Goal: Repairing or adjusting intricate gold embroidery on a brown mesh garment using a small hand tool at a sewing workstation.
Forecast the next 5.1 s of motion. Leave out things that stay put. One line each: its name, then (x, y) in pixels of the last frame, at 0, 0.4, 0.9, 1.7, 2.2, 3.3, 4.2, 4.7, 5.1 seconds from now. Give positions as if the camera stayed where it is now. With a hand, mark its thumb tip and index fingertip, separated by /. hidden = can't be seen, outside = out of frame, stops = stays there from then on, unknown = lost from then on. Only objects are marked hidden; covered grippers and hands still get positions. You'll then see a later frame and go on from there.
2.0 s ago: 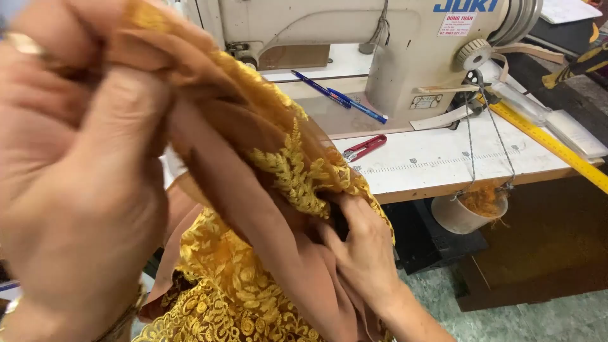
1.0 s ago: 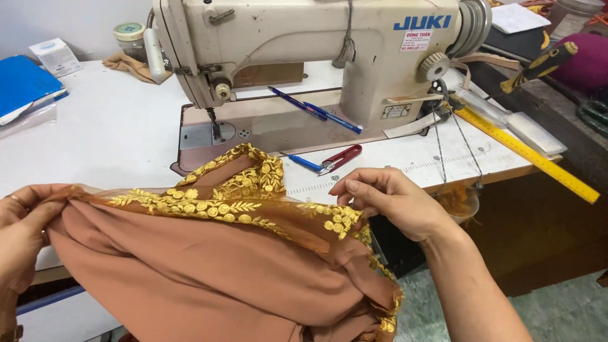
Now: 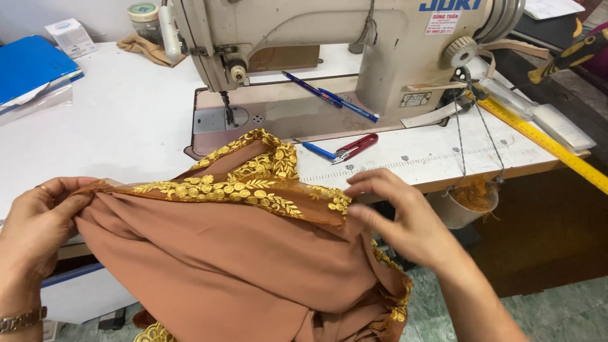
brown garment with gold embroidery: (242, 252) (249, 250) (282, 237) (285, 243) (272, 251) (186, 261) (235, 244) (230, 249) (226, 253)
blue-handled seam ripper: (318, 150) (318, 150) (318, 150) (318, 150) (318, 150) (318, 150) (318, 150) (308, 139) (312, 133)
left hand: (86, 193)/(96, 184) (93, 195)/(102, 187) (121, 204)/(125, 196) (118, 195)/(137, 197) (126, 206)/(140, 207) (134, 246)/(141, 232) (158, 247)/(165, 224) (157, 244)/(155, 227) (155, 253)/(159, 228)
right hand: (351, 210)/(344, 196) (356, 201)/(347, 197) (442, 118)/(442, 120) (467, 135)/(471, 137) (431, 144)/(432, 145) (200, 178)/(191, 176) (324, 145)/(315, 139) (307, 143)/(303, 133) (308, 138)/(300, 137)

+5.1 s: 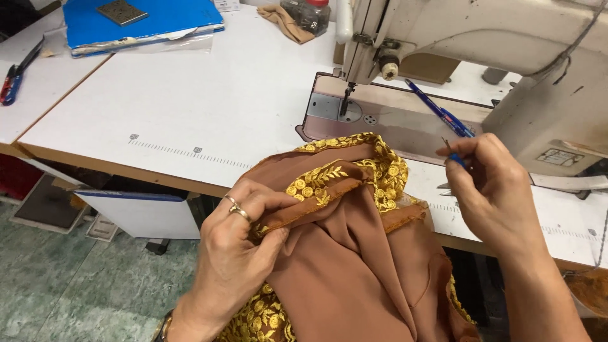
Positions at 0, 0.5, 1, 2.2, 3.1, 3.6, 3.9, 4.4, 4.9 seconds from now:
brown garment with gold embroidery: (347, 252) (345, 254) (340, 249) (347, 243) (350, 228) (391, 255) (390, 260) (343, 226) (301, 263)
blue-handled seam ripper: (457, 160) (437, 197) (475, 207) (510, 227) (569, 240) (591, 244) (585, 243) (595, 313) hidden
left hand: (278, 222)/(294, 201) (277, 221)/(292, 203) (266, 217)/(278, 197) (238, 198)/(248, 177) (458, 277)/(451, 216) (440, 223)/(443, 239) (442, 222)/(433, 242) (442, 295)/(430, 292) outside/(391, 332)
right hand: (452, 163)/(440, 159) (418, 193)/(392, 183) (440, 195)/(424, 187) (463, 208)/(459, 227) (518, 215)/(508, 226) (545, 215)/(529, 227) (539, 214)/(526, 227) (535, 280)/(523, 319) (239, 224)/(222, 201)

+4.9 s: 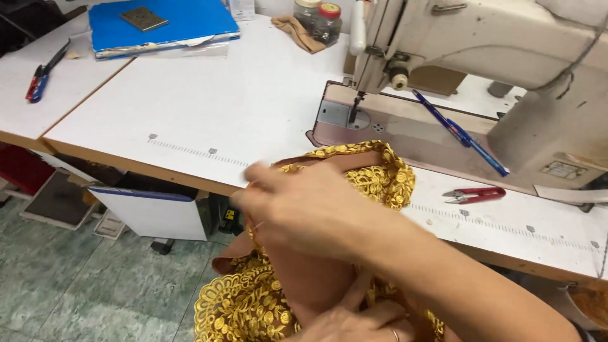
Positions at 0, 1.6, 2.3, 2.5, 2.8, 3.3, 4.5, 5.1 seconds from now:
brown garment with gold embroidery: (318, 261) (411, 300) (405, 294) (339, 282) (336, 285) (359, 292) (386, 313) (389, 313)
blue-handled seam ripper: hidden hidden (581, 321) (432, 266) (417, 278) (456, 247) (479, 273) (485, 267)
left hand: (391, 341)/(400, 333) (356, 240)/(388, 244) (302, 233)/(301, 240) (248, 220)/(243, 211) (289, 212)/(300, 199) (366, 230)/(361, 228) (397, 261)/(399, 255) (394, 261)/(399, 256)
right hand: (265, 221)/(249, 199) (501, 252)/(475, 241) (534, 260)/(502, 259) (396, 239)/(373, 236) (379, 249)/(364, 246) (417, 231)/(411, 223) (433, 257)/(421, 242) (435, 248)/(434, 248)

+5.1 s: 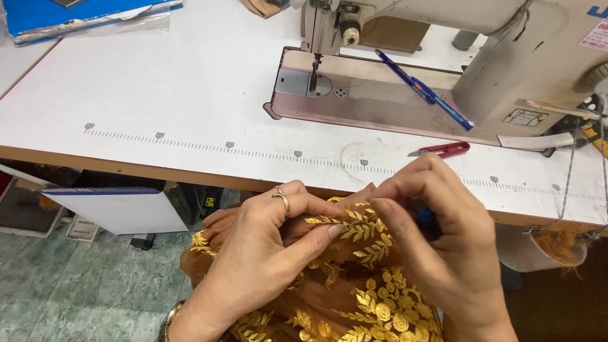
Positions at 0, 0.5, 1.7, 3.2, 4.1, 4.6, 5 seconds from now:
brown garment with gold embroidery: (333, 280) (330, 282) (328, 285) (325, 274) (326, 276) (323, 278) (319, 283)
blue-handled seam ripper: (426, 218) (403, 221) (394, 213) (411, 204) (390, 216) (411, 238) (383, 258)
left hand: (338, 225)/(345, 218) (341, 224)/(343, 220) (334, 227)/(337, 219) (324, 218)/(331, 217) (320, 216)/(329, 213) (303, 230)/(321, 229) (328, 231)/(329, 231)
right hand: (374, 205)/(375, 205) (361, 215)/(352, 210) (367, 209)/(369, 216) (369, 189)/(364, 195) (342, 222)/(336, 206) (353, 237)/(363, 238) (332, 253)/(339, 253)

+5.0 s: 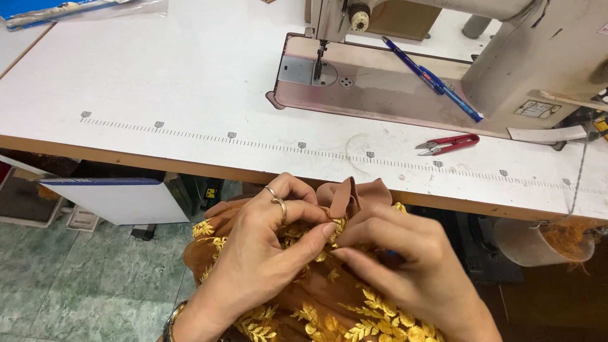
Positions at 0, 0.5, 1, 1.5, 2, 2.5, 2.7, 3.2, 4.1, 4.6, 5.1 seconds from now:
blue-handled seam ripper: (389, 256) (393, 225) (394, 236) (395, 248) (394, 246) (403, 246) (400, 249) (398, 250) (396, 249) (391, 249) (381, 239)
right hand: (337, 250)/(344, 250) (346, 215)/(345, 216) (372, 221)/(347, 190) (354, 231)/(337, 201) (355, 229)/(334, 202) (363, 221)/(341, 203) (360, 227)/(339, 204) (356, 230)/(337, 205) (354, 228)/(335, 207) (351, 226)/(333, 205) (348, 212)/(345, 224)

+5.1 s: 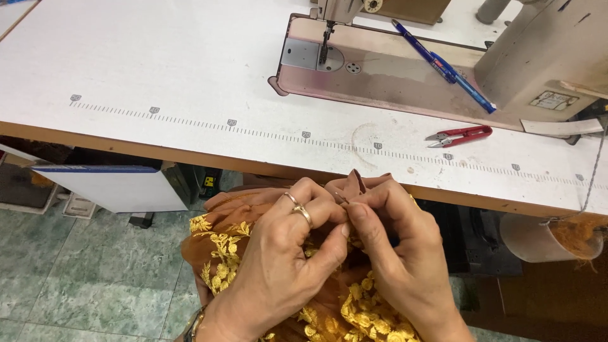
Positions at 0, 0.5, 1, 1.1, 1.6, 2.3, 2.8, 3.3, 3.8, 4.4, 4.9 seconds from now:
brown garment with gold embroidery: (333, 285) (332, 285) (339, 286) (340, 287) (340, 269) (334, 269) (331, 282) (327, 283) (326, 282) stops
blue-handled seam ripper: (391, 237) (397, 220) (402, 216) (405, 213) (449, 208) (459, 242) (404, 209) (402, 213) (394, 213) (401, 261) (400, 259)
left hand: (345, 224)/(345, 230) (344, 224)/(342, 229) (366, 234)/(329, 197) (369, 235)/(330, 208) (361, 218)/(361, 235) (322, 209)/(328, 205) (324, 233)/(331, 231) (339, 229)/(338, 219) (335, 220)/(338, 224) (329, 215)/(335, 221) (332, 215)/(337, 224)
right hand: (357, 208)/(353, 220) (359, 212)/(353, 214) (362, 208)/(359, 203) (367, 204)/(361, 199) (412, 200)/(393, 198) (391, 241)/(392, 262) (355, 205)/(350, 210) (354, 208)/(343, 211) (353, 202)/(341, 196) (362, 240)/(339, 209) (358, 236)/(338, 208)

